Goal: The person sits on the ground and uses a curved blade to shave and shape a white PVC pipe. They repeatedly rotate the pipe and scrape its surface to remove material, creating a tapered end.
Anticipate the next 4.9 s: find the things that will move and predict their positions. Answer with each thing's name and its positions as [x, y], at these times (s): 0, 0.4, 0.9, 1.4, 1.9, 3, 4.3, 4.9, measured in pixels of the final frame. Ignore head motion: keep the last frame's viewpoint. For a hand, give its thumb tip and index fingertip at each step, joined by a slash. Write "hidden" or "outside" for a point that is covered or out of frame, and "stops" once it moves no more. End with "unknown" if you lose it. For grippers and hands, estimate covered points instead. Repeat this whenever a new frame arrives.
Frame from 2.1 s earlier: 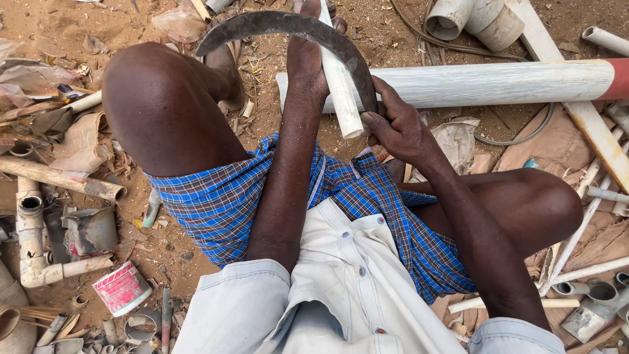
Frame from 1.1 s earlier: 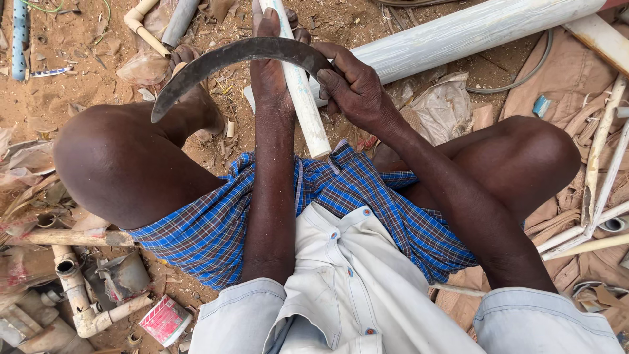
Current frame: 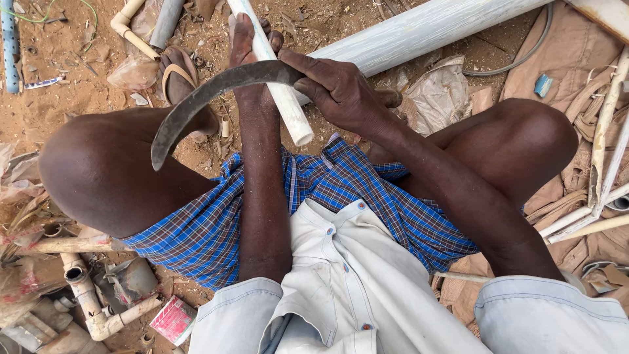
curved sickle with wooden handle: [252, 73] [256, 72] [260, 85] [262, 87] [255, 64] [252, 88] [243, 73] [247, 68]
thin white PVC pipe: [269, 65] [272, 63] [271, 63] [267, 59] [276, 62] [278, 70] [284, 64] [283, 61]
left hand: [236, 25]/[259, 26] [239, 23]/[259, 23] [238, 23]/[261, 23] [243, 19]/[265, 25] [244, 29]/[266, 27] [242, 30]/[266, 26] [247, 29]/[269, 32] [246, 34]/[267, 28]
right hand: [295, 93]/[282, 54] [294, 93]/[281, 58] [297, 95]/[282, 60] [298, 96]/[282, 61] [294, 89]/[281, 52] [294, 99]/[278, 68] [296, 98]/[284, 63] [296, 96]/[285, 61]

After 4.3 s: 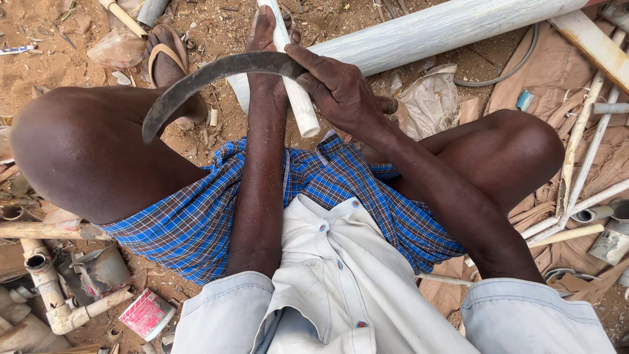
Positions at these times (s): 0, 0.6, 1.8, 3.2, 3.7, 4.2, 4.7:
curved sickle with wooden handle: [250, 62] [254, 57] [237, 45] [257, 47] [262, 56] [269, 51] [269, 74]
thin white PVC pipe: [287, 57] [286, 54] [274, 53] [291, 43] [290, 43] stops
left hand: [252, 16]/[274, 22] [251, 22]/[272, 18] [244, 16]/[270, 17] [279, 22]/[297, 25] [276, 22]/[295, 30] stops
right hand: [301, 93]/[294, 56] [302, 91]/[295, 54] [298, 96]/[300, 51] [308, 67]/[303, 35] [306, 73]/[302, 41] [305, 73]/[300, 39] [305, 78]/[298, 46]

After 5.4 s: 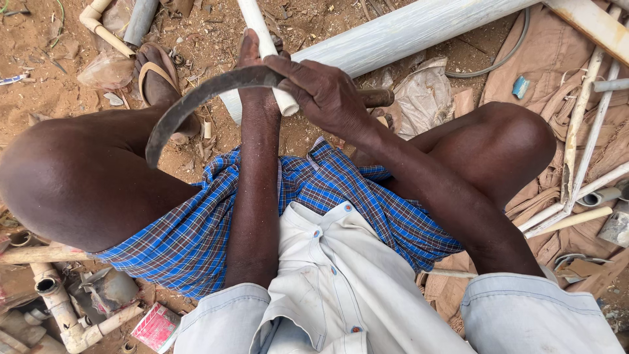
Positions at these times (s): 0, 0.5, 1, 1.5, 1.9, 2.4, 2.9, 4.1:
curved sickle with wooden handle: [246, 77] [253, 57] [255, 43] [249, 74] [247, 84] [248, 64] [251, 76] [250, 79]
thin white PVC pipe: [266, 49] [275, 43] [287, 50] [265, 48] [269, 53] [265, 49] [260, 50] [271, 52]
left hand: [250, 34]/[271, 37] [255, 31]/[279, 38] [264, 36]/[286, 37] [246, 30]/[270, 35] [246, 37]/[273, 36] [239, 37]/[268, 37] [238, 33]/[269, 31] [248, 40]/[277, 35]
right hand: [286, 83]/[274, 53] [291, 70]/[282, 39] [292, 66]/[283, 33] [288, 77]/[277, 47] [285, 86]/[273, 58] stops

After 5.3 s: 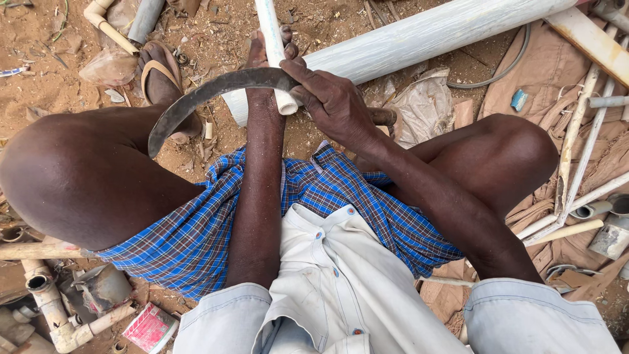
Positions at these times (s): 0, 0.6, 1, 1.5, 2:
curved sickle with wooden handle: [254, 78] [259, 76] [263, 64] [264, 77] [260, 56]

